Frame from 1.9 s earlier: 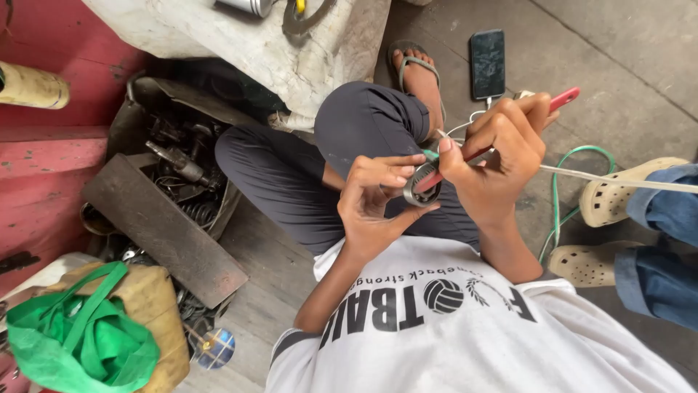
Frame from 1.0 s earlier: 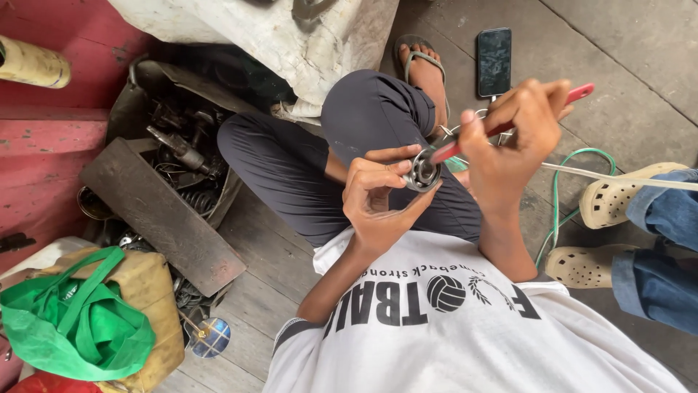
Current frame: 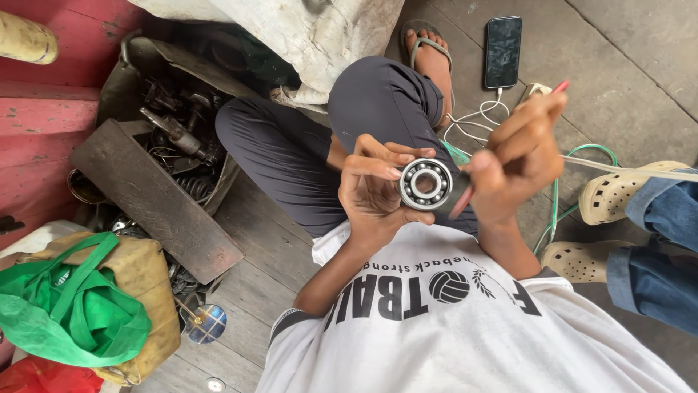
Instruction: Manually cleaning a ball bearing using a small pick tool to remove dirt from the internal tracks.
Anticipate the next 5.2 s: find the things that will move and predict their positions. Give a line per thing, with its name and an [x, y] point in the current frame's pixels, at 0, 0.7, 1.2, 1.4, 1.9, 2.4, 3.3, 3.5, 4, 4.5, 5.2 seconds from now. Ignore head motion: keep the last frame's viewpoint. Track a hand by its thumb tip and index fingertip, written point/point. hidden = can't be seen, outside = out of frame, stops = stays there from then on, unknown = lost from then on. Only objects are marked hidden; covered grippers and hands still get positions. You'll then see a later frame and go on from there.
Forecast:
steel ball bearing: [425, 183] [417, 182] [414, 172] [417, 167] [417, 158] [417, 155] [421, 175] [417, 179] [417, 174] [423, 178] [413, 181]
red-handled cleaning brush: [507, 151] [507, 128] [490, 153] [503, 147] [514, 131] [509, 131] [487, 118] [489, 116] [492, 146] [497, 141] [489, 129]
left hand: [432, 221]/[392, 172] [416, 214]/[398, 169] [392, 188]/[409, 141] [393, 169]/[413, 124] [425, 184]/[412, 123] [402, 170]/[416, 117] [424, 204]/[416, 151] [425, 194]/[419, 144] [435, 201]/[380, 134] [437, 188]/[394, 148] [427, 188]/[384, 159]
right hand: [480, 148]/[497, 166] [475, 114]/[495, 137] [447, 151]/[470, 169] [460, 140]/[481, 159] [484, 117]/[502, 142] [481, 113]/[502, 142] [450, 107]/[473, 129] [452, 100]/[475, 125] [441, 152]/[472, 170] [434, 135]/[465, 163] [440, 116]/[468, 145]

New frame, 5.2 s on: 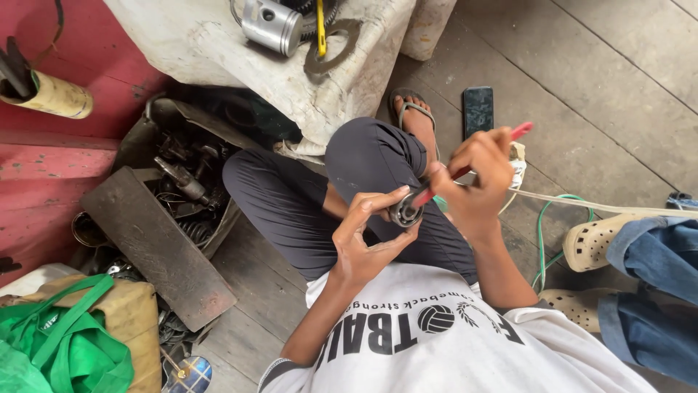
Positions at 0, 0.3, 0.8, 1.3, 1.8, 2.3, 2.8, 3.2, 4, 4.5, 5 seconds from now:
steel ball bearing: [407, 210] [404, 209] [396, 203] [396, 203] [398, 204] [402, 206] [405, 209] [404, 213] [415, 223] [395, 221] [401, 220]
red-handled cleaning brush: [471, 165] [473, 162] [465, 155] [458, 161] [466, 167] [454, 176] [453, 179] [452, 181] [461, 169] [431, 199] [451, 181]
left hand: [420, 217]/[381, 190] [414, 214]/[398, 190] [408, 209]/[362, 180] [410, 208]/[362, 180] [411, 211]/[373, 179] [412, 214]/[379, 180] [414, 221]/[372, 188] [415, 228]/[374, 189] [419, 237]/[390, 195] [407, 237]/[373, 197] [409, 235]/[371, 200]
right hand: [429, 154]/[454, 179] [429, 151]/[452, 176] [423, 142]/[445, 173] [415, 147]/[438, 175] [421, 151]/[446, 178] [411, 165]/[434, 192] [413, 184]/[434, 195] [413, 195]/[438, 202] [420, 177]/[442, 185] [395, 208]/[414, 217] [408, 181]/[426, 194]

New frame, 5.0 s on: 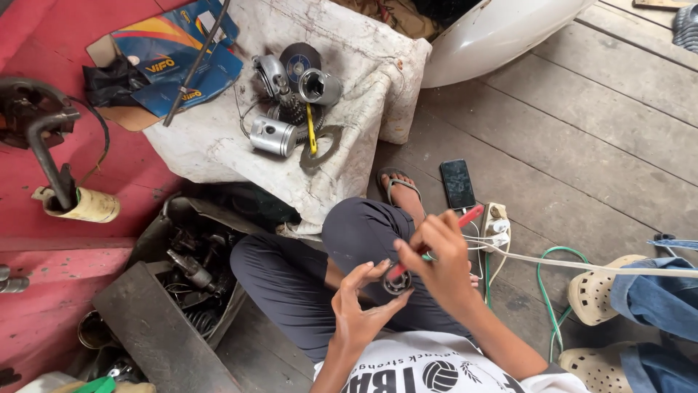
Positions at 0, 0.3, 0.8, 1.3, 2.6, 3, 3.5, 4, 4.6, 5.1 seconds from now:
red-handled cleaning brush: [434, 242] [437, 244] [439, 240] [419, 258] [429, 237] [428, 242] [436, 238] [420, 259] [427, 259] [443, 236]
right hand: [397, 245]/[414, 255] [402, 246]/[417, 258] [405, 242]/[418, 254] [385, 268]/[402, 273] [394, 245]/[413, 253] [390, 250]/[411, 259] [402, 245]/[420, 252] [389, 274]/[403, 272] [395, 265]/[411, 271] [401, 232]/[419, 247]

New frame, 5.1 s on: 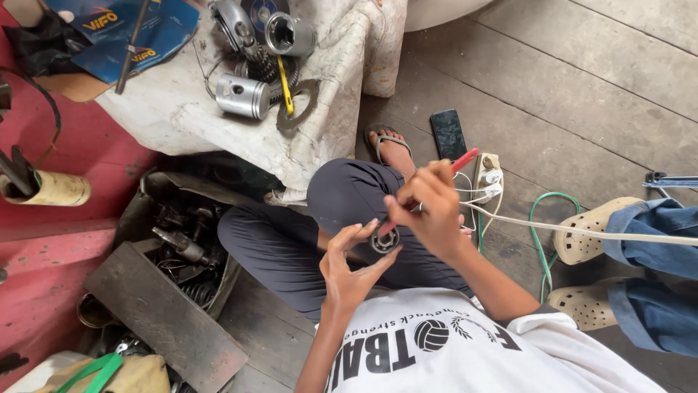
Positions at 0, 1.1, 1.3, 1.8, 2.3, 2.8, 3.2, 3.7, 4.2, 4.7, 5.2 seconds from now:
steel ball bearing: [385, 238] [383, 241] [381, 237] [383, 240] [384, 239] [382, 237] [389, 240] [389, 241] [379, 241] [377, 243] [365, 235]
red-handled cleaning brush: [429, 192] [439, 197] [417, 219] [439, 193] [428, 208] [422, 219] [429, 213] [419, 195] [421, 186] [416, 203] [409, 208]
left hand: [396, 248]/[356, 223] [397, 244]/[361, 233] [390, 246]/[362, 229] [393, 249]/[359, 230] [395, 252]/[353, 230] [392, 251]/[354, 231] [403, 253]/[367, 233] [399, 253]/[361, 232] [388, 252]/[344, 235] [391, 258]/[344, 234] [377, 247]/[334, 231]
right hand: [383, 192]/[403, 206] [405, 188]/[423, 208] [384, 227]/[402, 234] [404, 197]/[420, 205] [397, 214]/[414, 221] [389, 228]/[409, 235] [397, 227]/[414, 229] [386, 205]/[404, 209] [386, 199]/[403, 201] [382, 218]/[399, 222] [377, 221]/[394, 222]

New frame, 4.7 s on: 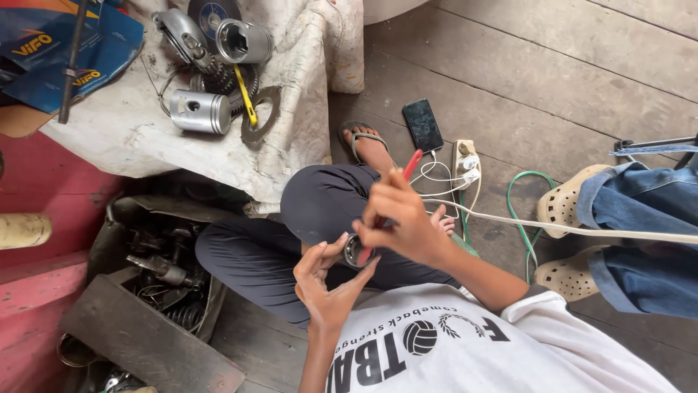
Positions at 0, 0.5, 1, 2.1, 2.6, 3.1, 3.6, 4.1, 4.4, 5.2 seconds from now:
steel ball bearing: [357, 250] [344, 243] [364, 228] [387, 241] [381, 240] [381, 244] [370, 238] [372, 235] [370, 233] [369, 229]
red-handled cleaning brush: [390, 207] [384, 212] [404, 207] [445, 213] [441, 224] [429, 232] [424, 219] [432, 206] stops
left hand: [373, 263]/[322, 246] [358, 254]/[311, 244] [381, 240]/[335, 226] [400, 259]/[353, 240] [394, 255]/[350, 240] [392, 254]/[350, 242] [383, 251]/[338, 238] [385, 249]/[344, 235] [384, 246]/[337, 233] [381, 241]/[334, 229]
right hand: [357, 226]/[374, 228] [353, 230]/[370, 230] [366, 219]/[385, 223] [402, 222]/[424, 230] [401, 228]/[420, 236] [391, 239]/[410, 245] [387, 227]/[406, 232] [393, 213]/[414, 219] stops

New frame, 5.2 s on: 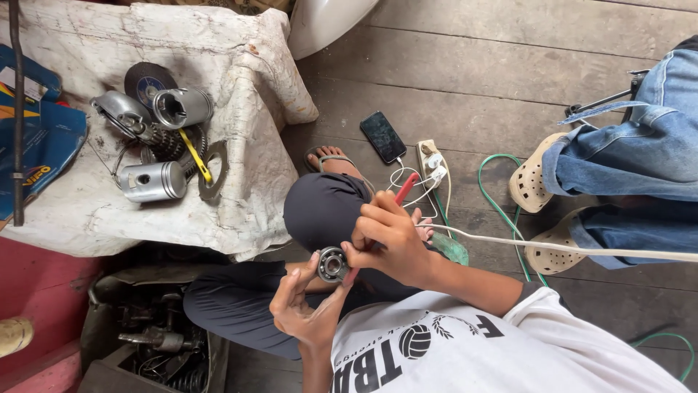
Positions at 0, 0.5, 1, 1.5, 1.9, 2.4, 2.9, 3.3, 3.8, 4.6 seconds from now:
steel ball bearing: [332, 264] [342, 268] [344, 271] [342, 273] [344, 273] [336, 271] [335, 266] [333, 268] [324, 264] [322, 269]
red-handled cleaning brush: [381, 229] [392, 206] [387, 217] [369, 232] [375, 209] [348, 230] [352, 225] [343, 235] [349, 220] [364, 211]
left hand: [349, 271]/[294, 274] [356, 275]/[308, 274] [364, 275]/[309, 274] [363, 277]/[311, 273] [362, 275]/[309, 272] [352, 272]/[301, 265] [352, 272]/[301, 259] [353, 271]/[305, 257] [342, 278]/[292, 262] [342, 283]/[301, 274]
right hand: [345, 246]/[366, 249] [355, 218]/[371, 223] [342, 226]/[367, 236] [327, 248]/[353, 255] [335, 219]/[358, 227] [309, 248]/[332, 252] [309, 240]/[336, 247] [320, 261]/[335, 257] [327, 239]/[337, 235] [336, 227]/[352, 229]

